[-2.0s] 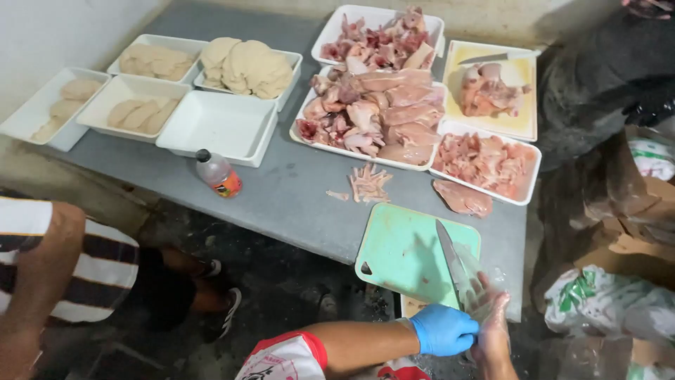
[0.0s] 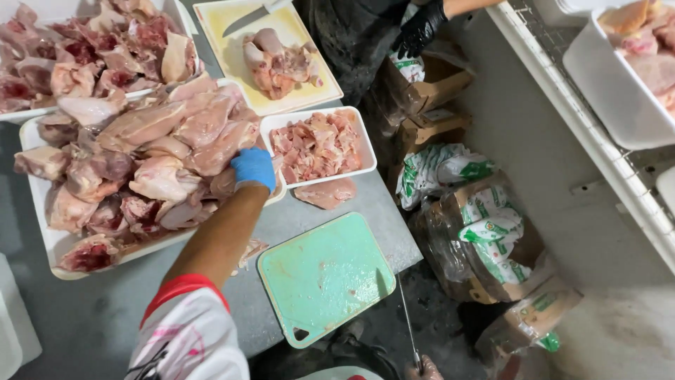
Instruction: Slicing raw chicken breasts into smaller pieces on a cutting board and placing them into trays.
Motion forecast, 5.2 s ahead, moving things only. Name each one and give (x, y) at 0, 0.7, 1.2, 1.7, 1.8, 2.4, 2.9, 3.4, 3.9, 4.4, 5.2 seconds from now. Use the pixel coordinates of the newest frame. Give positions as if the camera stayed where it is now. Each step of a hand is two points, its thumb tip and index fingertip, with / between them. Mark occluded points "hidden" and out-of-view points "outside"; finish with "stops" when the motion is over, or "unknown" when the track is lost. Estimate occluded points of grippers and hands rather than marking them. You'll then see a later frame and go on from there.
large kitchen knife: (409, 329) (410, 276) (380, 290) (365, 286) (362, 284) (339, 290) (398, 309) (400, 296) (393, 286) (379, 301) (376, 323)
raw chicken breast: hidden (325, 264) (319, 263) (320, 269) (324, 272) (310, 274) stops
small chicken trimming: hidden hidden hidden (306, 253) (313, 259) (261, 304) hidden hidden hidden hidden hidden
left hand: (261, 168)/(259, 162) (329, 295)/(320, 275) (314, 260)/(302, 259) (308, 257)/(307, 260) (314, 261)/(316, 268) (287, 286)/(289, 294) (361, 285)/(358, 254) (364, 275)/(358, 262) (366, 269)/(363, 247) stops
right hand: (414, 351)/(420, 349) (419, 320)/(426, 316) (396, 320)/(396, 305) (387, 316)/(384, 313) (377, 314)/(379, 310) (349, 319)/(359, 316) (392, 344)/(400, 336) (403, 318)/(387, 331) (402, 316)/(388, 327) (387, 327)/(374, 341) (389, 348)/(380, 358)

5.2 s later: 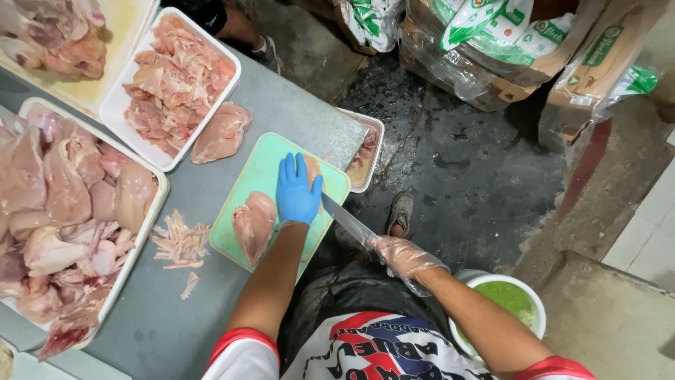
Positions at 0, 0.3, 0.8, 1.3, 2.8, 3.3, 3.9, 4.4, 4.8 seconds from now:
large kitchen knife: (351, 224) (361, 237) (336, 203) (337, 208) (353, 235) (384, 232) (373, 224) (351, 199) (350, 191)
narrow chicken tenderloin: (312, 172) (317, 180) (310, 185) (311, 187) (313, 179) (315, 156) (322, 175) (322, 181) (319, 188)
left hand: (321, 178)/(300, 157) (312, 166)/(297, 159) (308, 183)/(298, 178) (308, 183)/(299, 178) (305, 182)/(300, 180) (305, 167)/(304, 161) (324, 195)/(321, 192) (316, 195)/(315, 199) (314, 208)/(311, 210)
right hand: (373, 240)/(375, 250) (380, 259)/(390, 270) (347, 222)/(347, 232) (350, 231)/(351, 236) (376, 250)/(374, 252) (391, 261)/(391, 259) (385, 250)/(390, 257) (376, 216)/(393, 224) (383, 194)/(393, 199)

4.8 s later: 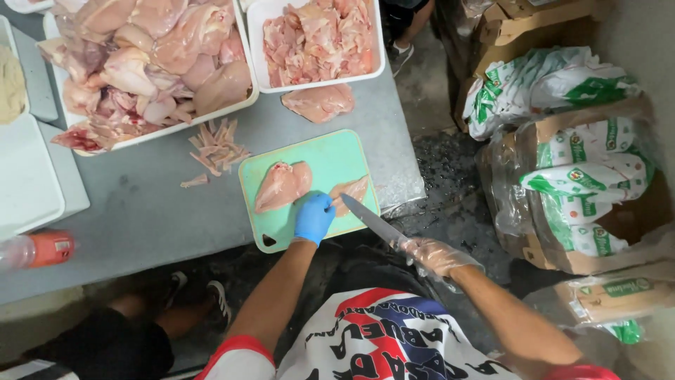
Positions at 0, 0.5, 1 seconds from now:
right hand: (400, 249)/(401, 257) (390, 228)/(404, 250) (408, 242)/(413, 249)

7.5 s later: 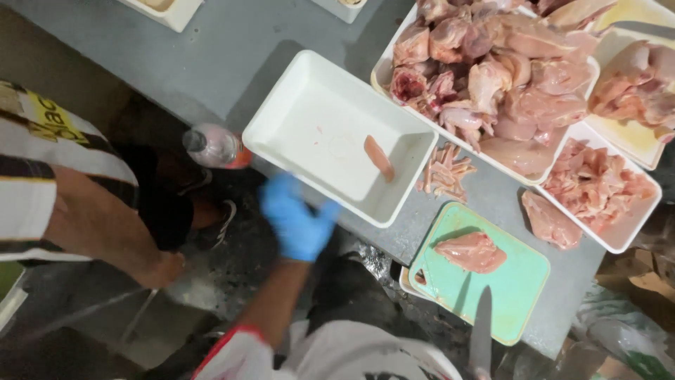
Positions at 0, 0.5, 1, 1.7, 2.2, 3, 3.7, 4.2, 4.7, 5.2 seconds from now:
large kitchen knife: hidden hidden hidden (504, 374) (479, 347) (487, 328) (473, 308) (473, 325) (473, 343) (473, 361)
raw chicken breast: (471, 252) (471, 252) (471, 252) (488, 280) (489, 302) (496, 303) (490, 300) (492, 302) (481, 303) (481, 303)
deep white plastic tub: (340, 137) (340, 137) (343, 143) (429, 171) stops
plastic bottle with red label: (217, 148) (220, 109) (210, 102) hidden hidden hidden hidden hidden hidden hidden
thin chicken slice: hidden hidden hidden hidden hidden hidden hidden hidden (479, 302) (500, 262)
left hand: (329, 200)/(308, 186) (247, 115)/(207, 105) (262, 149)/(247, 141) (473, 293)/(503, 285) (461, 313)/(486, 303) (473, 314)/(501, 308) (473, 311)/(500, 304) (478, 311)/(501, 304) (478, 292)/(481, 299) (499, 250)/(509, 255)

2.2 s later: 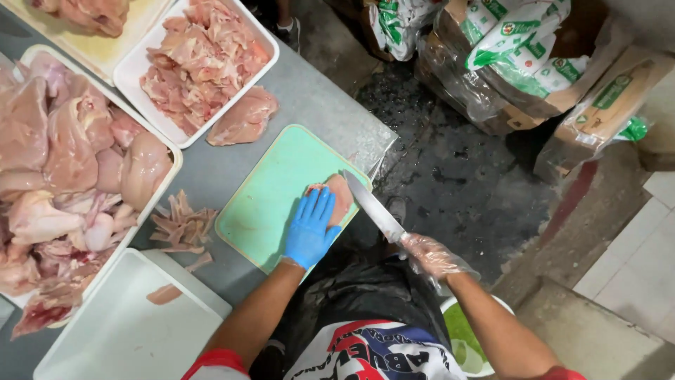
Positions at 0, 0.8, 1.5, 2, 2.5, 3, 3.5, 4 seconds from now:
large kitchen knife: (378, 213) (359, 202) (339, 210) (355, 216) (371, 221) (388, 227) (373, 213) (369, 207)
thin chicken slice: hidden hidden hidden hidden (342, 188) (266, 216) (263, 209) (263, 209)
left hand: (341, 226)/(333, 198) (345, 210)/(342, 182) (344, 206)/(340, 177) (345, 202)/(342, 173) (339, 176)/(349, 171) (265, 195)/(276, 179) (343, 218)/(340, 190) (342, 220)/(341, 193)
right hand: (399, 241)/(399, 239) (374, 211)/(385, 227) (355, 218)/(362, 221) unknown

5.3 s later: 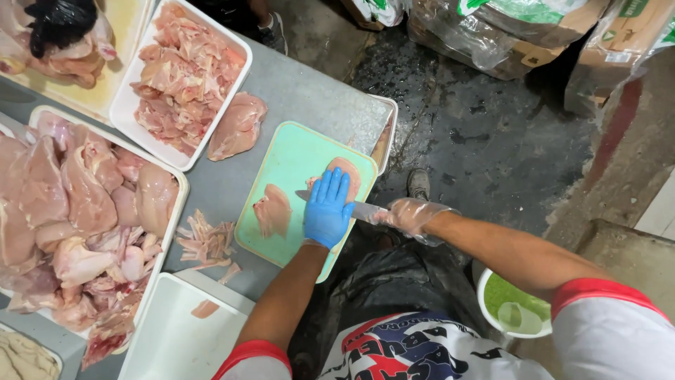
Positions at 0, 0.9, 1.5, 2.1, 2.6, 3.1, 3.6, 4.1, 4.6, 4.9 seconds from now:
large kitchen knife: (356, 210) (376, 259) (409, 224) (392, 196) (383, 193) (372, 201) (360, 208) (358, 209) (350, 224) (354, 236)
raw chicken breast: (336, 188) (340, 201) (340, 201) (338, 187) (341, 188) (340, 188) (340, 189) (336, 186) (337, 189) (338, 193)
thin chicken slice: hidden (344, 176) (281, 235) (270, 212) stops
left hand: (353, 202)/(348, 176) (334, 177)/(344, 159) (267, 226)/(263, 213) (357, 201)/(349, 172) (356, 201)/(354, 173) stops
right hand: (374, 221)/(396, 225) (405, 269)/(422, 271) (434, 251)/(434, 251) (415, 219)/(419, 232) (402, 199)/(419, 219) (383, 205)/(408, 226) (369, 214)/(392, 232) (363, 214)/(390, 225) (355, 230)/(377, 245) (362, 243)/(383, 258)

